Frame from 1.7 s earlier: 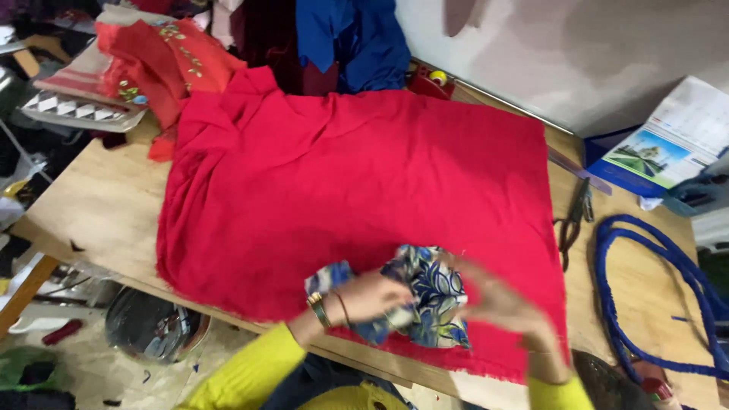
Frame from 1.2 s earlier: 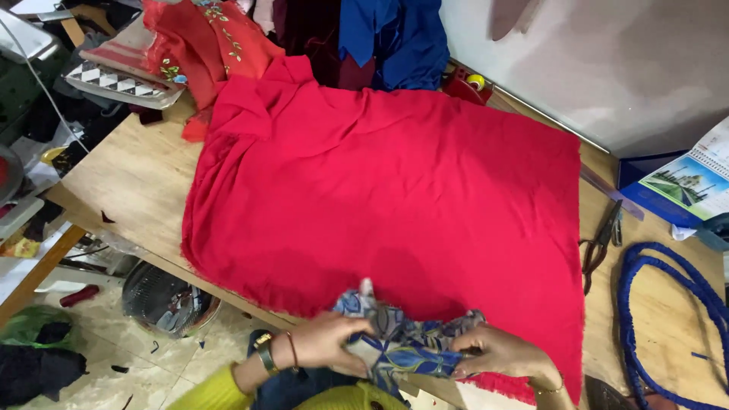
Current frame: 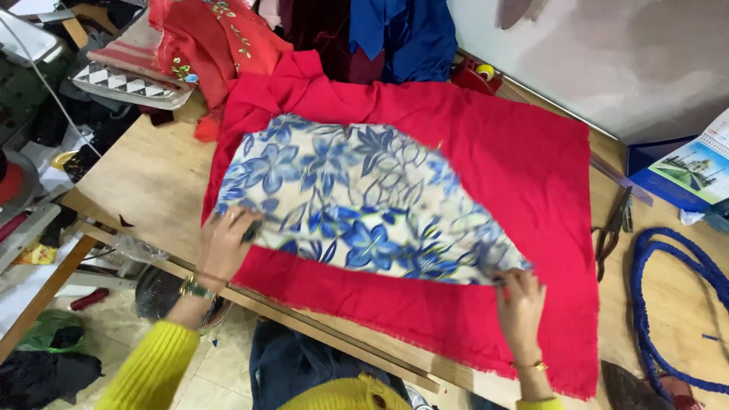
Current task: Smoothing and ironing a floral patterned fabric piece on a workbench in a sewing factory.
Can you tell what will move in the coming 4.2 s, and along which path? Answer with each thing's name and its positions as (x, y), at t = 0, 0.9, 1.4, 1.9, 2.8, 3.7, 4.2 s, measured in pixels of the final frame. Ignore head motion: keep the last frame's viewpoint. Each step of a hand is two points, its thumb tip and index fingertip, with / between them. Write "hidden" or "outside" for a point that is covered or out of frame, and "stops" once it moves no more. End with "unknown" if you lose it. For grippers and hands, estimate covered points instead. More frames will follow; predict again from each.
blue and white floral fabric piece: (359, 205) (349, 259) (352, 259) (354, 278) (341, 265) (342, 275) (343, 274)
steam iron with red handle and blue cord: (649, 391) (655, 404) hidden hidden (257, 265) (301, 251) (372, 233)
left hand: (255, 227)/(261, 217) (249, 299)/(255, 290) (356, 306)/(352, 308) (329, 315)/(327, 283) (256, 252)/(257, 232) (267, 228)/(269, 205) (266, 230)/(268, 205)
right hand: (499, 288)/(499, 276) (610, 370)/(645, 360) unknown

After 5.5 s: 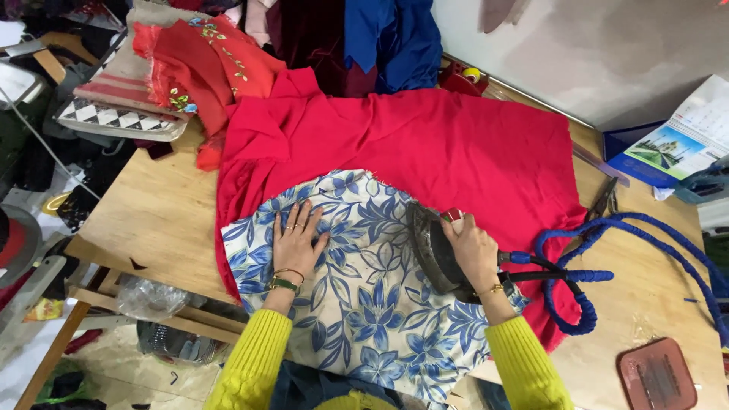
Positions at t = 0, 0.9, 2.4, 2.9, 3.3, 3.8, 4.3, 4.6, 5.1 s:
steam iron with red handle and blue cord: (450, 251) (481, 265) (387, 297) (400, 308) (434, 317) (461, 303) stops
left hand: (328, 233)/(322, 206) (327, 231)/(322, 204) (313, 262)/(310, 231) (299, 255)/(295, 225) (300, 256)/(294, 226) (298, 256)/(296, 226) (298, 253)/(294, 224) (297, 251)/(291, 222) (295, 251)/(288, 221)
right hand: (441, 224)/(464, 222) (469, 249)/(487, 241) (362, 307)/(383, 282) (382, 321)/(396, 292) (414, 331)/(431, 304) (442, 307)/(459, 290) stops

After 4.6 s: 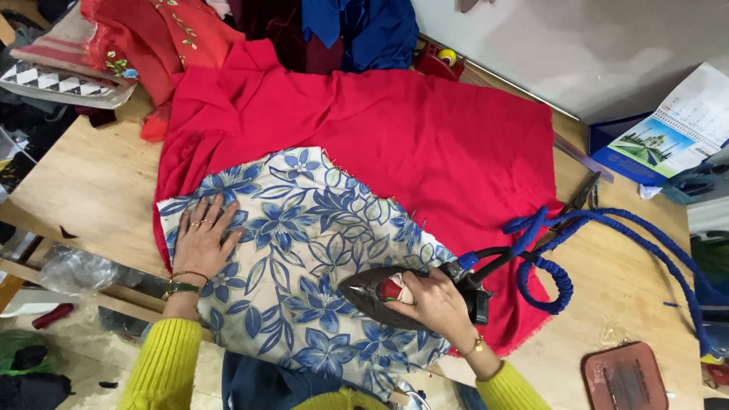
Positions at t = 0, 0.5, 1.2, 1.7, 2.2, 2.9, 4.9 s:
blue and white floral fabric piece: (310, 264) (312, 256) (317, 239) (321, 241) (339, 242) (347, 250) (593, 218)
large red cloth: (370, 159) (370, 159) (370, 159) (370, 159) (370, 159) (370, 159) (357, 201)
steam iron with red handle and blue cord: (408, 296) (413, 279) (411, 261) (419, 271) (545, 326) (656, 397) (615, 348)
left hand: (242, 232)/(238, 201) (240, 231)/(235, 201) (303, 226)/(297, 194) (300, 222)/(291, 190) (300, 223)/(292, 191) (285, 217)/(278, 213) (218, 261)/(216, 257)
right hand: (387, 306)/(407, 281) (385, 301)/(408, 278) (381, 298)/(406, 277) (388, 314)/(404, 281) (520, 325)/(515, 317) (667, 399)/(672, 386) (492, 341)/(477, 338)

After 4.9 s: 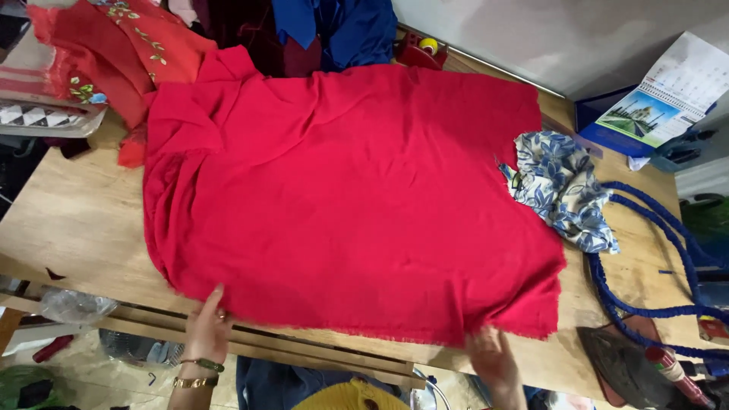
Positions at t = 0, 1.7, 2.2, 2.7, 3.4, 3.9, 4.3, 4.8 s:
large red cloth: (353, 205) (363, 255) (415, 65) (375, 73) (342, 162) (352, 173) (349, 177) (344, 172)
left hand: (220, 288)/(218, 283) (175, 274)/(181, 249) unknown

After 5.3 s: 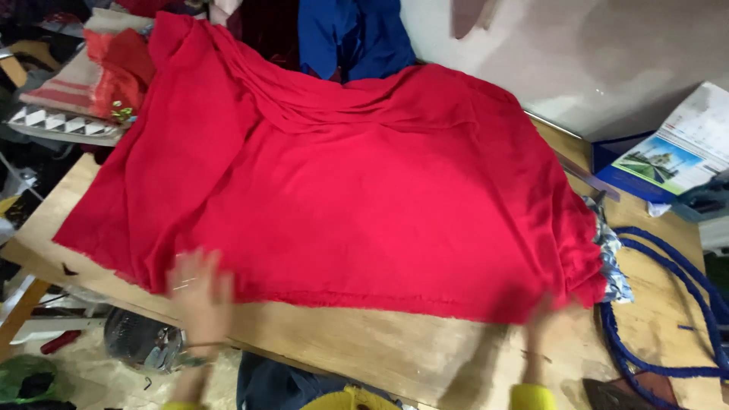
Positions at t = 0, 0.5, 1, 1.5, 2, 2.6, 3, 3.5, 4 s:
blue and white floral fabric piece: (611, 253) (611, 253) (611, 253) (619, 250) (540, 262) (400, 285) (400, 282) (394, 303) (439, 277)
left hand: (226, 277)/(218, 254) (296, 250)/(282, 225) (302, 264)/(279, 240) (395, 317)/(393, 280) (393, 331)/(396, 304) (324, 299)/(331, 290) (368, 333)/(351, 311) (401, 309)/(382, 276) (340, 207)/(344, 197)
right hand: (548, 291)/(568, 294) (485, 274)/(499, 259) (570, 288)/(592, 281) (614, 287)/(613, 296) unknown

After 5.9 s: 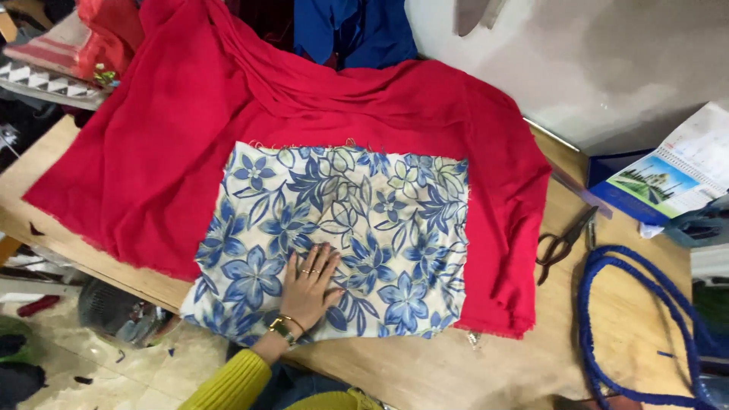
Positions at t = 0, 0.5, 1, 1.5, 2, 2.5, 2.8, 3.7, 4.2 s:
steam iron with red handle and blue cord: hidden hidden (480, 337) (192, 243) (164, 230) (222, 235) (244, 241) (307, 252) (323, 261)
left hand: (342, 290)/(339, 255) (281, 278)/(264, 249) (224, 271)/(201, 246) (196, 295)/(174, 264) (213, 243)/(217, 219) (205, 232)/(212, 210) stops

